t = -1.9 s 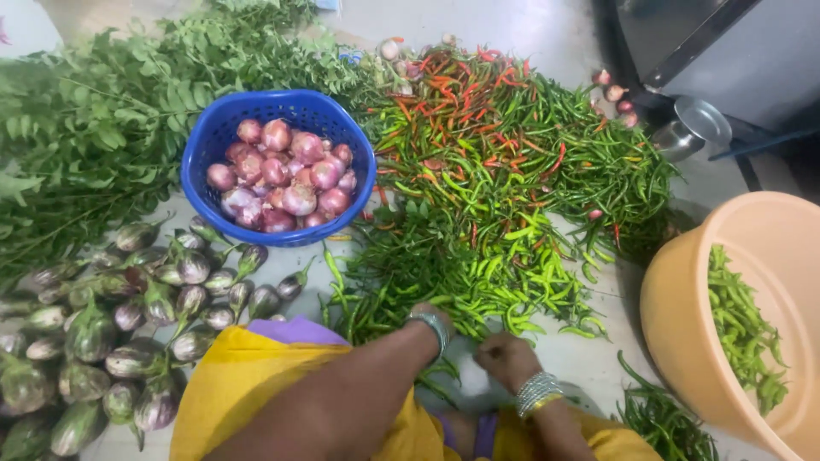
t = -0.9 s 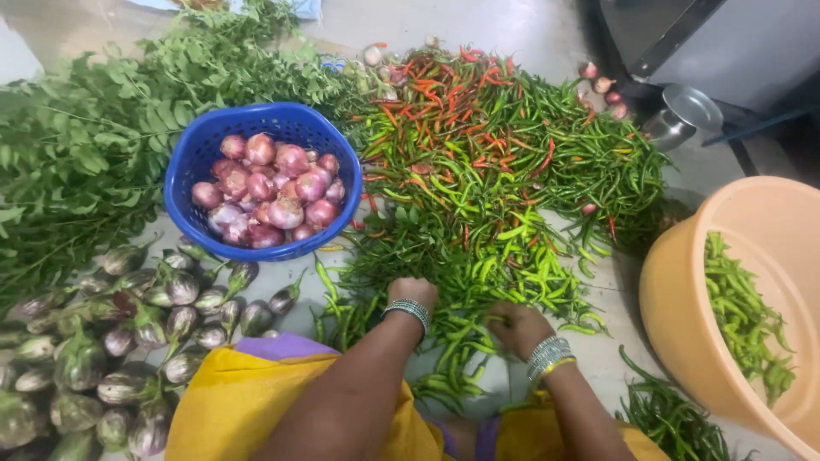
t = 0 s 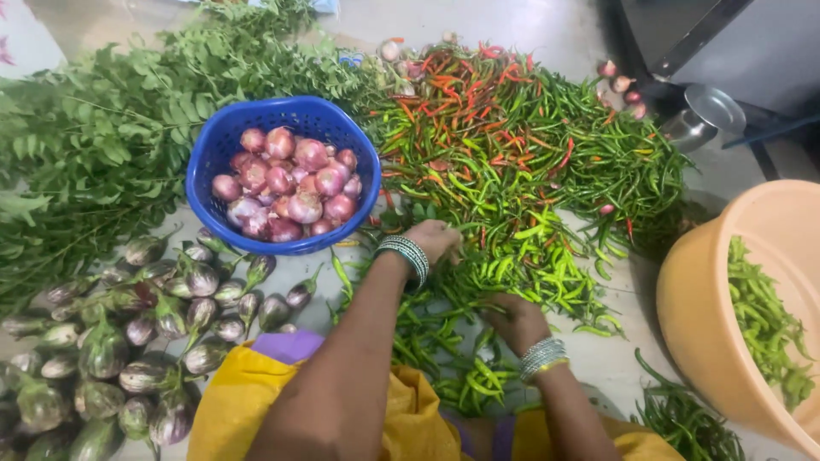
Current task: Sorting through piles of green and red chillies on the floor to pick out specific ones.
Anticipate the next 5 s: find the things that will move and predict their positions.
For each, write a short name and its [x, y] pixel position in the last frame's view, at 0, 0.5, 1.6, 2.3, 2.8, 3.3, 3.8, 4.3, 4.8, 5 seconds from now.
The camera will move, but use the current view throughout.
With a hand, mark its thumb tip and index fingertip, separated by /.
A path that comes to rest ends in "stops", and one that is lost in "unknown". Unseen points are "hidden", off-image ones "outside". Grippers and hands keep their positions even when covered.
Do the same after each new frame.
left hand: [460, 237]/[457, 251] [445, 271]/[441, 263] [474, 335]/[472, 310] [449, 250]/[440, 236] [463, 277]/[448, 273] [445, 305]/[448, 304] [438, 318]/[437, 313] [453, 316]/[448, 307] [461, 282]/[456, 271] [467, 249]/[459, 248]
right hand: [484, 315]/[484, 299] [498, 349]/[494, 337] [504, 405]/[510, 393] [464, 334]/[451, 308] [451, 372]/[458, 354] [554, 300]/[547, 299] [497, 345]/[499, 321] [538, 333]/[532, 309] [590, 312]/[572, 318] [542, 379]/[548, 350]

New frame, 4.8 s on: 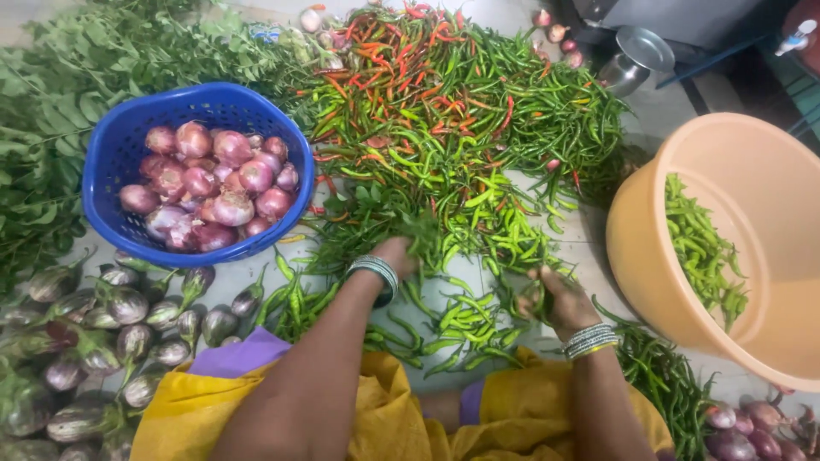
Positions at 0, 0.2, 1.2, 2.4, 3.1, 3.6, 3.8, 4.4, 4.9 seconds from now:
left hand: [418, 260]/[412, 249] [418, 226]/[411, 226] [427, 239]/[414, 231] [422, 223]/[412, 220] [429, 226]/[412, 225] [447, 273]/[442, 267] [426, 309]/[427, 283] [418, 299]/[412, 286] [409, 281]/[405, 277]
right hand: [546, 269]/[530, 276] [511, 339]/[513, 309] [455, 323]/[445, 295] [440, 354]/[435, 344] [476, 372]/[482, 359] [550, 252]/[553, 233] [516, 265]/[510, 236] [549, 286]/[548, 262] [542, 301]/[541, 284]

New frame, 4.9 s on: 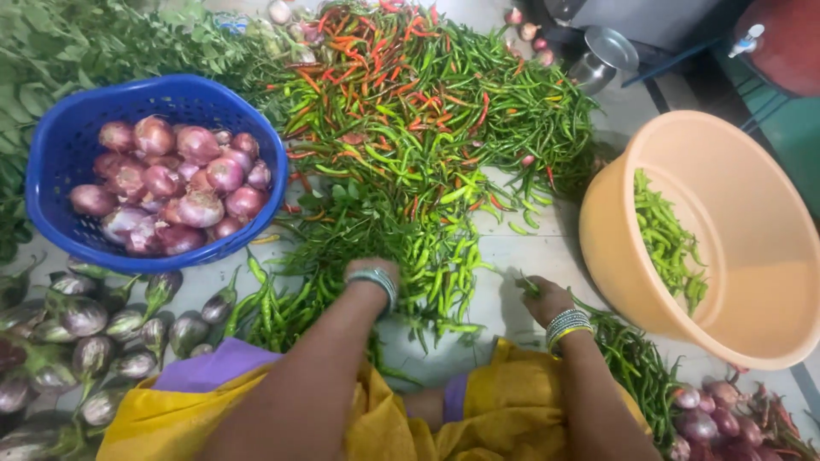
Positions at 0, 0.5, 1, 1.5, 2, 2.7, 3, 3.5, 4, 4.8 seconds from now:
bunch of dark green chillies and leaves: [528, 286] [449, 317] [511, 288] [690, 420] outside hidden hidden hidden hidden hidden
left hand: [389, 282]/[385, 277] [379, 266]/[379, 265] [405, 282]/[396, 272] [403, 291]/[384, 275] [409, 323]/[387, 300] [421, 288]/[408, 280] [428, 295]/[421, 295] [424, 277]/[404, 276] [423, 268]/[438, 285] [454, 267]/[438, 275]
right hand: [521, 299]/[520, 282] [443, 328]/[439, 307] [497, 298]/[491, 290] [662, 415]/[652, 404] outside [453, 332]/[443, 317] [471, 319]/[470, 300] [459, 332]/[455, 317] [459, 312]/[462, 308] [497, 283]/[497, 287]

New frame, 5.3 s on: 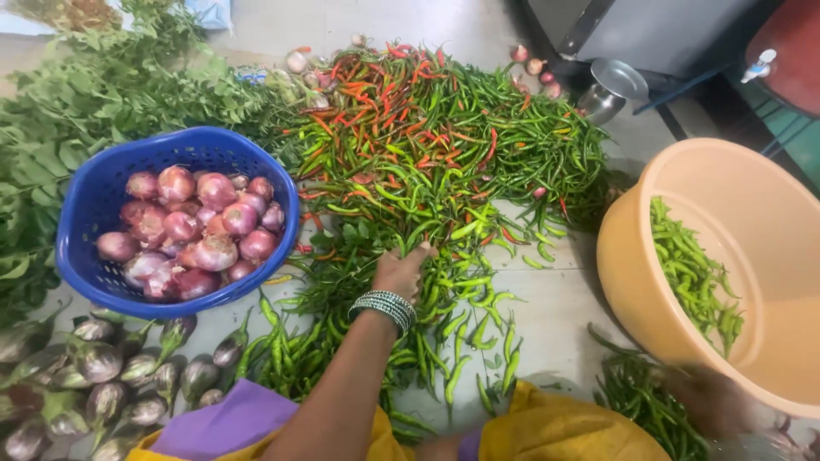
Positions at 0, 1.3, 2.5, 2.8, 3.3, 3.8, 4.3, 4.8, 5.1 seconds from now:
small bunch of light green chillies: [413, 241] [416, 241] [428, 247] [420, 240] [418, 252] [420, 265] [421, 264] [419, 248] [418, 245]
bunch of red and dark green chillies: hidden hidden [455, 319] [500, 314] [695, 401] hidden hidden hidden hidden
bunch of thin dark green chillies: hidden hidden hidden hidden hidden hidden hidden [499, 331] [435, 365]
left hand: [425, 245]/[433, 257] [424, 249]/[414, 255] [438, 256]/[414, 243] [430, 251]/[407, 240] [431, 265]/[400, 251] [433, 280]/[403, 272] [431, 275]/[419, 273] [431, 258]/[424, 256] [428, 257]/[419, 255]
right hand: [660, 377]/[670, 370] [432, 350]/[424, 335] [445, 335]/[459, 323] [492, 319]/[488, 320] [682, 403]/[671, 389] outside [499, 402]/[485, 376] [489, 341]/[495, 328] [427, 378]/[434, 358]

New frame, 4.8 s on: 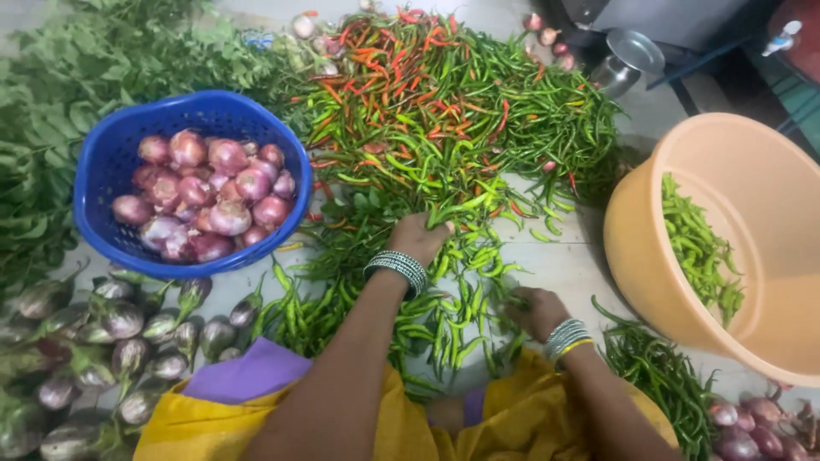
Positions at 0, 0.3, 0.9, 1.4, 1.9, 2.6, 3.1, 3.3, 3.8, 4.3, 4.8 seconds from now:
small bunch of light green chillies: [439, 216] [438, 214] [437, 206] [461, 247] [475, 275] [485, 266] [471, 248] [461, 241] [457, 251] [428, 208] [420, 206]
bunch of thin dark green chillies: [512, 301] [450, 332] [453, 316] [513, 302] [510, 302] [531, 299] hidden hidden hidden hidden hidden
left hand: [452, 226]/[443, 225] [449, 225]/[438, 224] [449, 214]/[429, 210] [463, 266]/[445, 253] [469, 298]/[451, 276] [494, 297]/[483, 286] [484, 263]/[478, 271] [475, 253]/[469, 263] [468, 263]/[461, 273] [438, 215]/[443, 226] [431, 209]/[438, 223]
right hand: [502, 310]/[508, 298] [442, 344]/[448, 325] [447, 327]/[445, 310] [491, 303]/[487, 302] [488, 304]/[485, 313] [506, 294]/[504, 292] [736, 372]/[738, 360] [698, 360]/[702, 349] [516, 311]/[517, 300] [536, 322]/[543, 303] [489, 297]/[494, 279]

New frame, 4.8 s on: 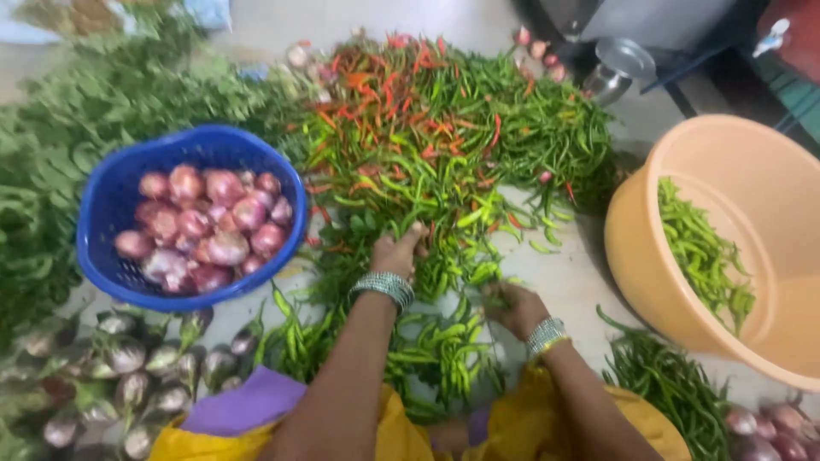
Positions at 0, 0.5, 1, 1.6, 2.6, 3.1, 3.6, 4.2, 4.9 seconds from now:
small bunch of light green chillies: [406, 224] [402, 225] [402, 221] [395, 212] [392, 215] [395, 216] [397, 214] [428, 242] [493, 311]
handful of long green chillies: hidden hidden hidden [483, 300] [436, 350] [451, 342] [716, 241] hidden hidden
left hand: [417, 226]/[426, 240] [415, 224]/[420, 237] [413, 219]/[419, 230] [405, 214]/[412, 224] [403, 216]/[411, 223] [406, 216]/[412, 225] [409, 213]/[415, 224] [438, 249]/[431, 259] [498, 315]/[486, 323]
right hand: [483, 312]/[488, 293] [463, 340]/[460, 321] [443, 347]/[441, 330] [470, 294]/[460, 294] [425, 357]/[429, 345] [451, 353]/[457, 353] [707, 264]/[706, 250] [435, 374]/[433, 363] [511, 341]/[506, 343]

